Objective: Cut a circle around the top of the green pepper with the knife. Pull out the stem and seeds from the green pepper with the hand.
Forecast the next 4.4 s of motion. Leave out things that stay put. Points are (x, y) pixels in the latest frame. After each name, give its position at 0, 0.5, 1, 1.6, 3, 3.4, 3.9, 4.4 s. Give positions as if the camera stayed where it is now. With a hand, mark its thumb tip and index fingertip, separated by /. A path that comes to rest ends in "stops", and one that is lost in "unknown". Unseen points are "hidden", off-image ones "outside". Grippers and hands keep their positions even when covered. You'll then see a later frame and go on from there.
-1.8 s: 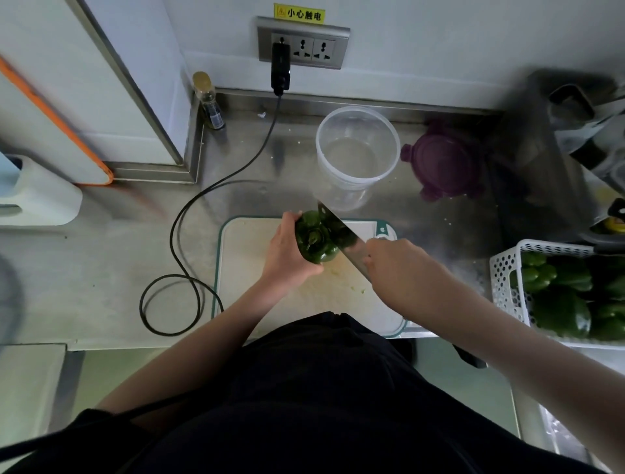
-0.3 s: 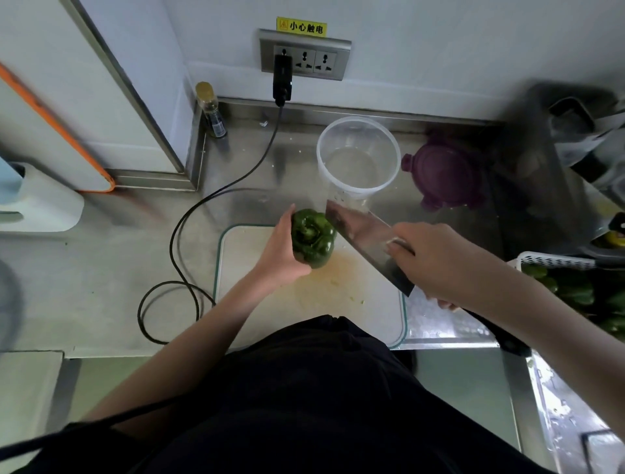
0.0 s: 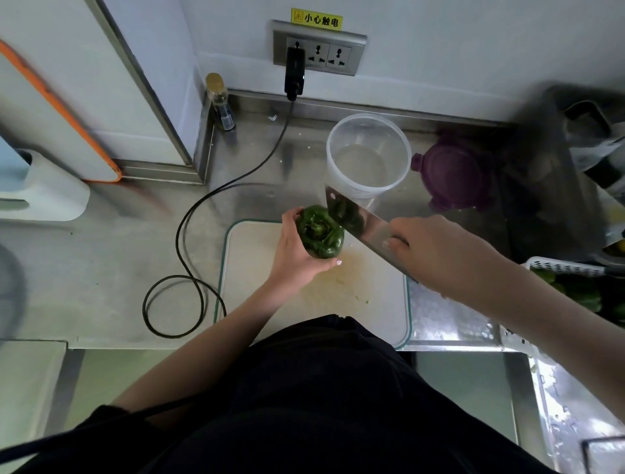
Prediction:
green bell pepper: (319, 232) (319, 230) (320, 231) (321, 230) (311, 245) (323, 238) (321, 243) (321, 246)
cleaver with black handle: (379, 238) (371, 228) (371, 230) (364, 232) (420, 259) (401, 255) stops
left hand: (342, 262)/(306, 212) (337, 258)/(305, 209) (337, 259)/(308, 210) (337, 259)/(308, 210) (310, 273)/(302, 220) (331, 270)/(316, 214) (327, 273)/(316, 221) (326, 272)/(319, 222)
right hand: (387, 232)/(404, 254) (388, 229)/(403, 243) (391, 233)/(406, 245) (397, 240)/(386, 239) (431, 254)/(425, 273) (417, 253)/(417, 266) (328, 233)/(338, 239) (335, 234)/(334, 239)

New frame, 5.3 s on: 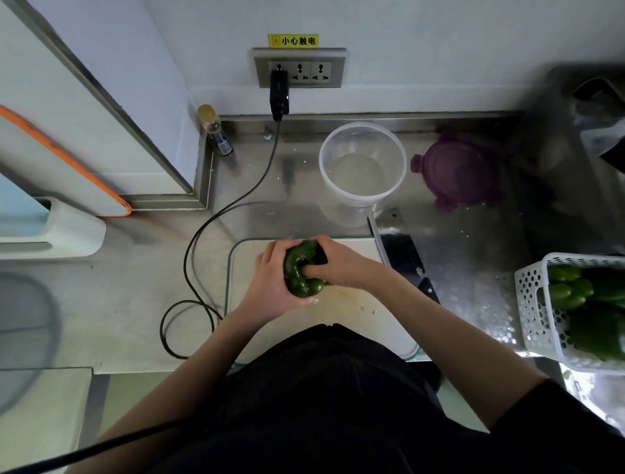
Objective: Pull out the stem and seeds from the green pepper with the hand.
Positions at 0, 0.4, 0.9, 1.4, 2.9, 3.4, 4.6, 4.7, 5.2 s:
green bell pepper: (305, 269) (302, 266) (295, 273) (288, 271) (284, 264) (282, 266) (281, 260) (280, 259) (295, 267)
cleaver with black handle: (403, 262) (403, 262) (403, 262) (403, 262) (353, 289) (336, 294) (379, 267) (380, 270) (368, 273)
left hand: (316, 300)/(298, 243) (316, 295)/(297, 243) (296, 272)/(301, 244) (287, 272)/(294, 243) (299, 294)/(276, 242) (299, 293)/(277, 239) (300, 288)/(267, 241) (301, 287)/(268, 242) (309, 299)/(287, 243)
right hand: (302, 271)/(304, 249) (299, 265)/(305, 243) (291, 281)/(295, 245) (285, 279)/(292, 245) (362, 288)/(374, 293) (343, 286)/(359, 294) (380, 259)/(392, 254) (380, 264)/(391, 256) (369, 260)/(389, 249)

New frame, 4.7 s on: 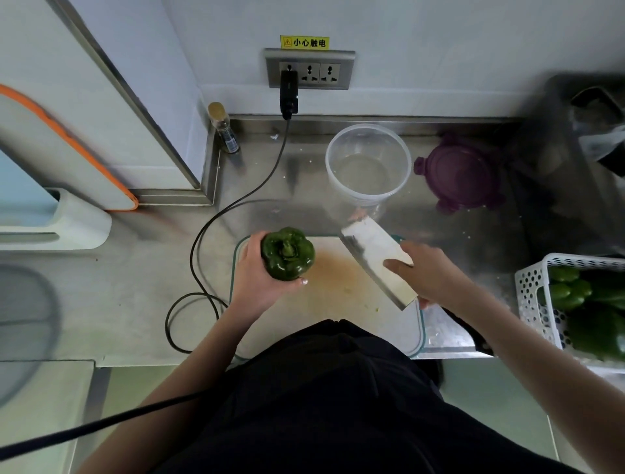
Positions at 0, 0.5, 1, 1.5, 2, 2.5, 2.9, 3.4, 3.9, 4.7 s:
green bell pepper: (287, 254) (301, 262) (296, 261) (304, 259) (295, 257) (309, 268) (306, 267) (297, 262) (299, 265) (294, 263)
cleaver with black handle: (386, 266) (373, 270) (385, 272) stops
left hand: (307, 282)/(275, 237) (315, 294)/(295, 239) (310, 286)/(293, 237) (316, 283)/(298, 234) (311, 281)/(290, 234) (316, 293)/(303, 245) (314, 291)/(304, 246) (308, 286)/(293, 240) (311, 294)/(286, 243) (312, 292)/(279, 239)
right hand: (386, 260)/(397, 253) (374, 258)/(393, 248) (301, 253)/(307, 253) (305, 252)/(305, 240) (300, 250)/(303, 250) (304, 268)/(310, 243) (301, 265)/(314, 246) (289, 256)/(313, 242) (294, 255)/(305, 246) (291, 245)/(305, 239)

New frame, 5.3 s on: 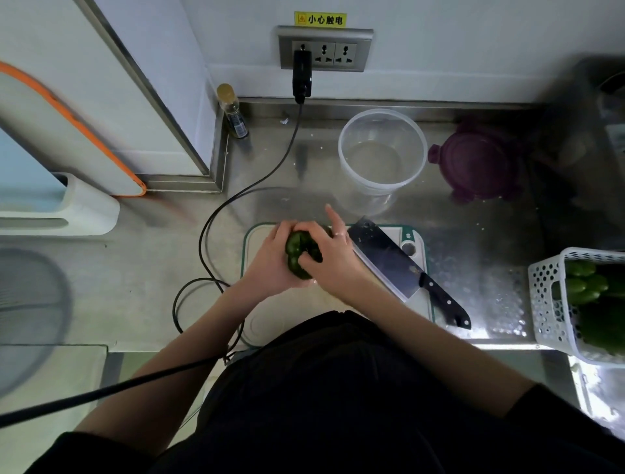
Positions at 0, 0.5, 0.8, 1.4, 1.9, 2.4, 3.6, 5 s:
green bell pepper: (306, 253) (313, 252) (314, 260) (313, 263) (315, 259) (323, 258) (309, 257) (311, 243)
left hand: (314, 280)/(299, 231) (324, 285)/(307, 225) (324, 295)/(308, 239) (323, 298)/(306, 242) (326, 291)/(308, 237) (325, 293)/(321, 234) (300, 281)/(306, 250) (305, 271)/(316, 221)
right hand: (303, 256)/(296, 227) (306, 250)/(326, 230) (305, 258)/(318, 238) (304, 258)/(318, 238) (316, 255)/(324, 252) (322, 263)/(319, 252) (315, 262)/(316, 261) (320, 237)/(312, 231)

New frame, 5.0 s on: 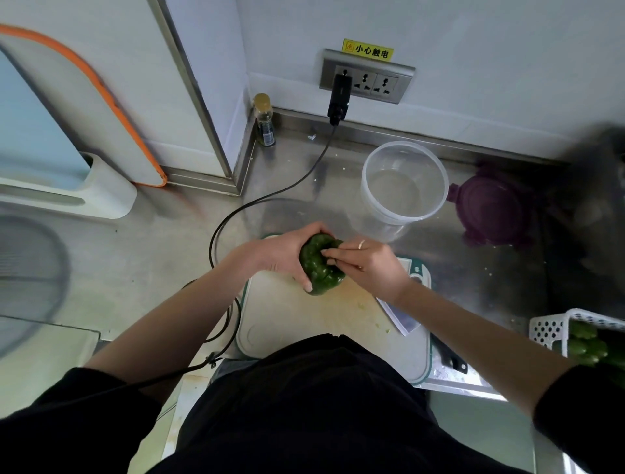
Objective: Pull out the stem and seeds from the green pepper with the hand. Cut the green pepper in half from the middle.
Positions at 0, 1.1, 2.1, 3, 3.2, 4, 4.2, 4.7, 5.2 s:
green bell pepper: (322, 262) (328, 260) (315, 253) (284, 258) (284, 260) (320, 280) (318, 281) (315, 280) (322, 285)
cleaver with black handle: (406, 315) (406, 315) (406, 315) (406, 315) (406, 315) (406, 315) (407, 310) (406, 311) (413, 326)
pepper stem with seed core: (328, 255) (335, 251) (365, 228) (332, 221) stops
left hand: (312, 290)/(330, 241) (325, 290)/(328, 237) (318, 284)/(310, 230) (285, 291)/(279, 236) (284, 290)/(280, 237) (328, 300)/(320, 248) (325, 297)/(317, 248) (322, 320)/(302, 249) (328, 315)/(316, 261)
right hand: (333, 258)/(325, 251) (344, 254)/(337, 242) (379, 226)/(375, 220) (348, 217)/(341, 219) (343, 222)/(339, 215) (359, 271)/(353, 255) (415, 296)/(433, 282) (416, 322)/(424, 301) (410, 314)/(410, 319)

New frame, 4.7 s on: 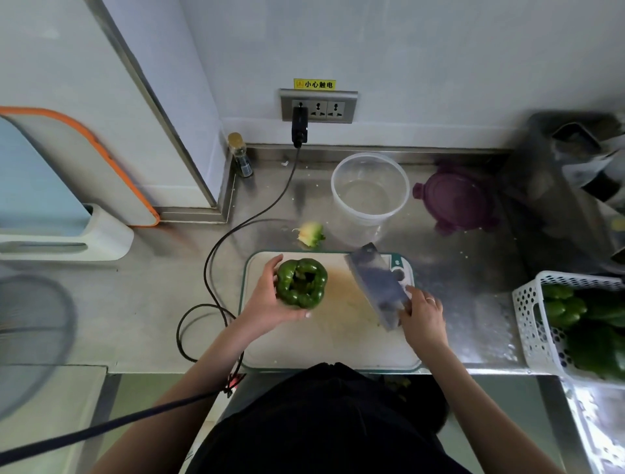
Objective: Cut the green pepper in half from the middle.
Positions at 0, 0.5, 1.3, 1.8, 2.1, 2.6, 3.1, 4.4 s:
green bell pepper: (301, 282) (307, 284) (305, 274) (304, 276) (312, 284) stops
cleaver with black handle: (383, 291) (383, 297) (241, 238) (242, 245) (265, 245) (243, 245) (253, 250) (287, 286)
left hand: (312, 317)/(286, 257) (316, 310)/(298, 264) (312, 297)/(298, 260) (311, 294)/(294, 267) (307, 283)/(294, 256) (305, 280)/(297, 254) (305, 281)/(297, 254) (305, 285)/(299, 262)
right hand: (404, 310)/(408, 289) (393, 300)/(395, 305) (333, 279)/(342, 286) (328, 283)/(338, 284) (343, 283)/(350, 292) (328, 291)/(339, 293) (328, 295)/(336, 297) (327, 324)/(336, 328)

